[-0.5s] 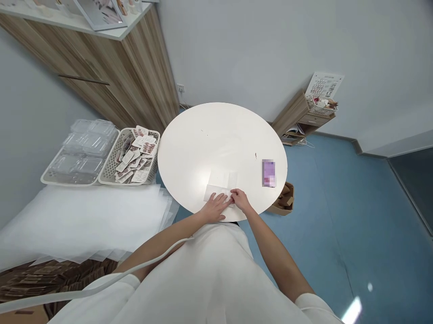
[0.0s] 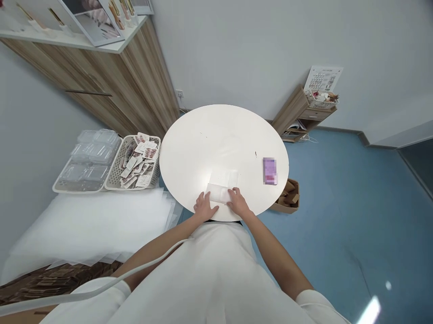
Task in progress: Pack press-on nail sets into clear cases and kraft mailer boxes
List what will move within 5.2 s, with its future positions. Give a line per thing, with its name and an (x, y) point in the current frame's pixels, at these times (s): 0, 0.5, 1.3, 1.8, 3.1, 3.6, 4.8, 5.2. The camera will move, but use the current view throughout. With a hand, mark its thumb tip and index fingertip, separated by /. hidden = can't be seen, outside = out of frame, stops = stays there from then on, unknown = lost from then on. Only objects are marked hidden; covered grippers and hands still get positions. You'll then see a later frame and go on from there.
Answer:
white foam-wrapped nail case: (221, 189) (216, 188) (223, 186) (223, 185) (224, 195) (223, 193) (218, 190) (185, 179)
left hand: (216, 206)/(210, 193) (210, 196)/(206, 195) (223, 207)/(225, 204) (222, 203)/(224, 193) (218, 198)/(217, 196) (216, 196)/(214, 189) (214, 198)/(211, 190) (184, 189)/(178, 182)
right hand: (229, 204)/(227, 191) (224, 204)/(223, 191) (227, 194)/(225, 191) (229, 197)/(227, 188) (228, 194)/(227, 199) (231, 199)/(231, 189) (222, 200)/(221, 192) (187, 190)/(191, 179)

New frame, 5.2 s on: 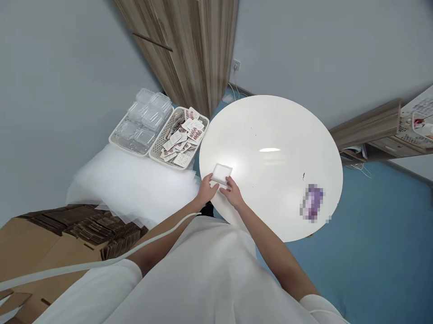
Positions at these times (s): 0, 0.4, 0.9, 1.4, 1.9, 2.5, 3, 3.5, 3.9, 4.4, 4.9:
white foam-wrapped nail case: (221, 175) (213, 160) stops
kraft cardboard mailer box: (37, 265) (37, 265) (37, 265) (37, 265) (37, 265) (37, 265) (43, 276) (29, 282) (35, 281) (10, 303) (50, 301)
left hand: (218, 185)/(213, 174) (209, 169)/(205, 159) (209, 170)/(205, 159) (211, 190)/(208, 182) (201, 217)/(198, 209) (88, 292)/(87, 276) (88, 287)/(80, 280) (70, 286)/(84, 282) (49, 306)/(67, 292) outside/(61, 308) outside
right hand: (221, 189)/(226, 177) (211, 172)/(218, 162) (211, 174)/(218, 162) (222, 196)/(228, 181) (218, 218)/(217, 207) (113, 255)/(107, 242) (85, 243)/(89, 239) (63, 276)/(64, 267) (106, 286)/(91, 279) (45, 295)/(40, 256) (108, 279)/(98, 255)

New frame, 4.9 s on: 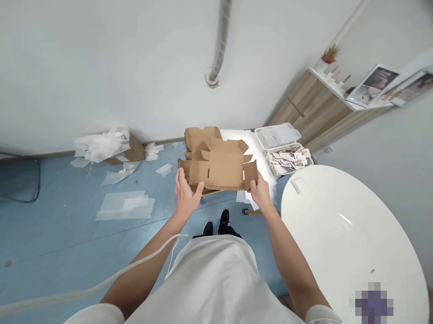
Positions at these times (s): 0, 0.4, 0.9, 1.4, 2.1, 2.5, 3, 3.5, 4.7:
kraft cardboard mailer box: (222, 167) (268, 186) (324, 243) (329, 248) (324, 243) (325, 241) (325, 243) (322, 237) (318, 232)
left hand: (205, 184)/(185, 168) (236, 192)/(237, 186) (291, 222)/(293, 221) (308, 230)/(308, 219) (302, 241)/(306, 245) (304, 239)/(316, 237) (301, 237)/(326, 235) (296, 229)/(310, 212) (306, 218)/(305, 216)
right hand: (254, 182)/(254, 169) (290, 222)/(297, 208) (345, 290)/(335, 285) (345, 287)/(342, 275) (357, 257)/(349, 255) (349, 259)/(350, 256) (347, 261)/(353, 263) (309, 255)/(332, 248) (304, 246)/(329, 240)

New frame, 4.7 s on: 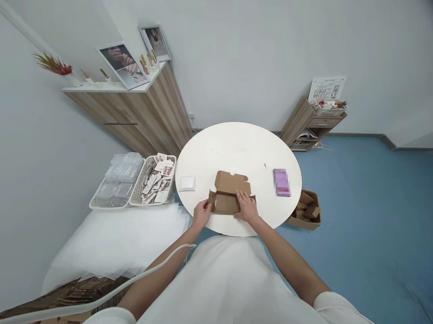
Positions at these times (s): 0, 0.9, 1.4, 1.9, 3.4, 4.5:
kraft cardboard mailer box: (229, 195) (228, 198) (228, 200) (232, 198) (245, 194) (243, 187)
left hand: (212, 205)/(212, 200) (214, 208)/(213, 204) (222, 223)/(216, 196) (225, 224)/(220, 195) (240, 217)/(233, 200) (234, 208)/(220, 195)
right hand: (234, 216)/(236, 191) (237, 225)/(234, 196) (241, 223)/(235, 197) unknown

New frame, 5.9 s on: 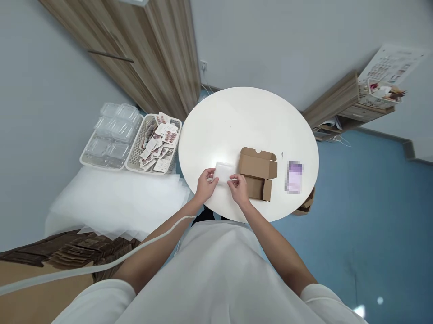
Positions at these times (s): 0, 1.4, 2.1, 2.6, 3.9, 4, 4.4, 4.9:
white foam-wrapped nail case: (225, 174) (253, 190) (253, 190) (253, 190) hidden hidden hidden hidden
kraft cardboard mailer box: (257, 176) (258, 178) (260, 181) (262, 192) (256, 195) (254, 195) (251, 193) (250, 194)
left hand: (218, 179)/(216, 170) (244, 164)/(241, 166) (248, 171)/(249, 169) (235, 178)/(246, 177) (244, 197)/(240, 187) (241, 196)/(236, 186) (236, 195)/(233, 187) unknown
right hand: (230, 181)/(230, 179) (283, 170)/(274, 170) (276, 180)/(274, 170) unknown

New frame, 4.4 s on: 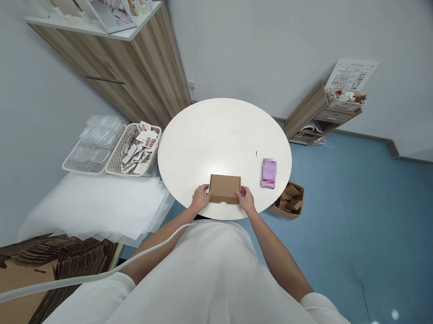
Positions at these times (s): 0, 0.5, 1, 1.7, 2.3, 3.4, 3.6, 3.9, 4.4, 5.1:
kraft cardboard mailer box: (225, 189) (223, 190) (213, 191) (214, 189) (214, 192) (221, 196) (220, 195) (233, 200) (305, 216) hidden
right hand: (237, 192)/(241, 186) (227, 207)/(238, 190) (231, 192)/(229, 191) (230, 190)/(229, 188) (229, 196)/(232, 190) (235, 204)/(242, 196) (234, 199)/(238, 191) (246, 203)/(248, 194) (312, 223)/(317, 218) (294, 235)/(297, 228)

